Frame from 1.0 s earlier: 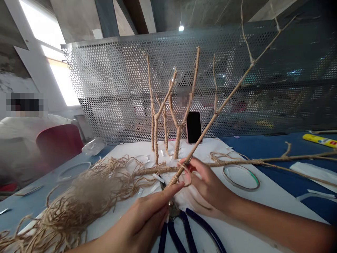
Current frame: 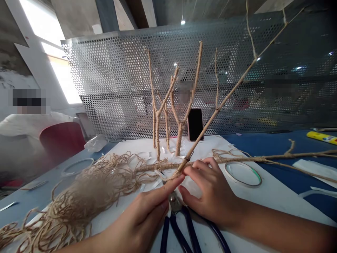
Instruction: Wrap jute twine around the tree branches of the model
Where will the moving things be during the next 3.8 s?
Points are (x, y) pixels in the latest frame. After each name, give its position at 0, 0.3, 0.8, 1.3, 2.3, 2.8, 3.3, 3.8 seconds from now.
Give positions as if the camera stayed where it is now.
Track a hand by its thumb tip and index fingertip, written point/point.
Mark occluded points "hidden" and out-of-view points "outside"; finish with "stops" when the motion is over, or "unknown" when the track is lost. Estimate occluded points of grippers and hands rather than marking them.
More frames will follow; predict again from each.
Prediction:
strand of jute twine: (174, 174) (181, 172) (179, 184) (179, 183) (180, 183) (182, 180) (176, 182) (174, 185)
left hand: (168, 202)/(184, 178) (168, 201)/(184, 177) (168, 200)/(173, 170) (168, 197)/(175, 171) (168, 197)/(175, 173) (170, 198)/(176, 175) (174, 199)/(184, 187) (174, 197)/(183, 188)
right hand: (183, 184)/(185, 181) (188, 165)/(189, 181) (189, 176)/(190, 188) (188, 176)/(187, 186) (190, 181)/(189, 189) (191, 178)/(202, 190) (180, 176)/(177, 186) (176, 186)/(173, 196)

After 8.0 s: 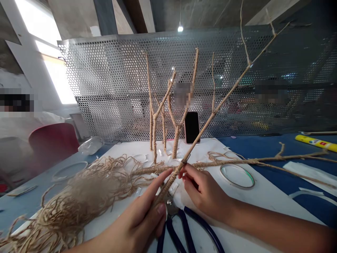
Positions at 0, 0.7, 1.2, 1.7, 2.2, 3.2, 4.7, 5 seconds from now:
long forked branch partly wrapped in twine: (214, 113) (213, 112) (214, 112) (213, 112) (213, 112) (209, 114) (206, 115) (206, 115)
strand of jute twine: (179, 172) (178, 175) (180, 176) (177, 175) (173, 178) (177, 178) (175, 179) (175, 180)
left hand: (165, 204)/(173, 174) (159, 205)/(174, 174) (158, 202)/(177, 175) (160, 204)/(176, 179) (159, 206)/(170, 172) (163, 203)/(174, 174) (163, 191)/(169, 174) (161, 192)/(170, 173)
right hand: (186, 179)/(180, 180) (186, 182)/(177, 176) (187, 182)/(179, 177) (188, 182)/(176, 169) (190, 192)/(172, 180) (188, 183)/(188, 191) (181, 176)/(180, 183) (180, 178)/(179, 187)

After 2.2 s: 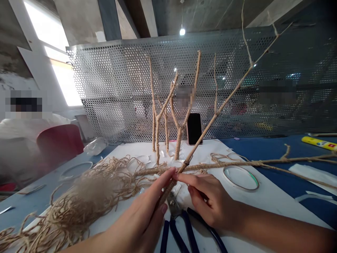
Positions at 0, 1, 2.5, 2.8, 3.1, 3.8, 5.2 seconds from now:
long forked branch partly wrapped in twine: (216, 115) (212, 116) stops
strand of jute twine: (176, 179) (180, 179) (178, 180) (178, 181) (176, 180) (168, 189) (179, 193)
left hand: (163, 206)/(174, 173) (167, 203)/(177, 174) (167, 191)/(172, 174) (165, 192)/(174, 173) (164, 191)/(170, 170) (167, 196)/(179, 187) (165, 191)/(170, 177)
right hand: (193, 193)/(175, 180) (191, 185)/(191, 192) (184, 177)/(183, 184) (183, 179)/(182, 188) (184, 177)/(179, 184) (185, 176)/(177, 180) (180, 179)/(177, 184)

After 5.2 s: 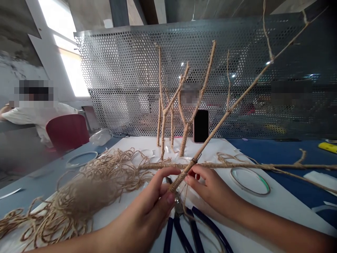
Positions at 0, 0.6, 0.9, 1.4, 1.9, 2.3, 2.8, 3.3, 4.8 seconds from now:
strand of jute twine: (186, 191) (188, 193) (186, 193) (184, 188) (185, 194) (184, 185) (187, 173) (185, 205) (191, 217)
left hand: (174, 190)/(178, 174) (175, 191)/(188, 183) (178, 190)/(184, 204) (176, 192)/(182, 166) (175, 192)/(180, 170) (176, 191)/(187, 174) (177, 200)/(196, 182) (177, 201)/(197, 180) (183, 173)/(188, 197)
right hand: (188, 177)/(185, 182) (183, 181)/(182, 191) (181, 181)/(184, 192) (183, 179)/(182, 191) (183, 179)/(184, 191) (186, 176)/(183, 182) (208, 162)/(201, 167) (188, 188)/(194, 194) (183, 181)/(185, 197)

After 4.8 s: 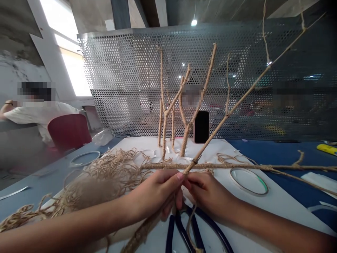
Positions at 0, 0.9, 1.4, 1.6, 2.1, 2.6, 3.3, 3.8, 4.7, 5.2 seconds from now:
long forked branch partly wrapped in twine: (226, 117) (230, 114) stops
strand of jute twine: (191, 214) (188, 211) (187, 180) (186, 181) (190, 174) (180, 176) (179, 178) (213, 184) (189, 174) (189, 174)
left hand: (185, 173)/(189, 195) (186, 175)/(198, 178) (186, 179)/(192, 166) (186, 180)/(190, 165) (184, 186)/(193, 164) (184, 191)/(197, 173) (184, 191)/(193, 163) (184, 186)/(191, 170) (188, 180)/(199, 176) (187, 181)/(191, 165)
right hand: (184, 181)/(186, 195) (186, 175)/(192, 193) (187, 175)/(191, 190) (187, 176)/(191, 187) (195, 174)/(195, 185) (195, 190)/(189, 176) (192, 193)/(196, 198) (190, 178)/(199, 196) (187, 176)/(193, 193) (190, 169)/(192, 185)

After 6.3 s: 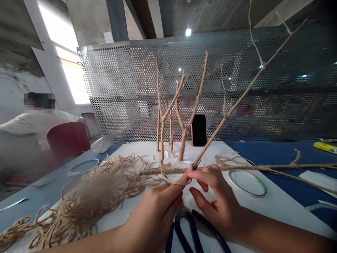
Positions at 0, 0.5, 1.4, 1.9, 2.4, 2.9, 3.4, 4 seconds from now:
strand of jute twine: (174, 182) (185, 178) (188, 176) (188, 176) (189, 174) (188, 173) (178, 182) (192, 177)
left hand: (182, 195)/(194, 183) (179, 199)/(191, 209) (178, 188)/(184, 168) (183, 185)/(195, 193) (183, 186)/(190, 171) (184, 188)/(187, 169) (182, 193)/(189, 170) unknown
right hand: (195, 188)/(189, 177) (193, 192)/(188, 187) (189, 179)/(194, 188) (182, 179)/(184, 190) (185, 176)/(185, 183) (190, 174)/(186, 167) (196, 186)/(197, 182) (195, 179)/(206, 193)

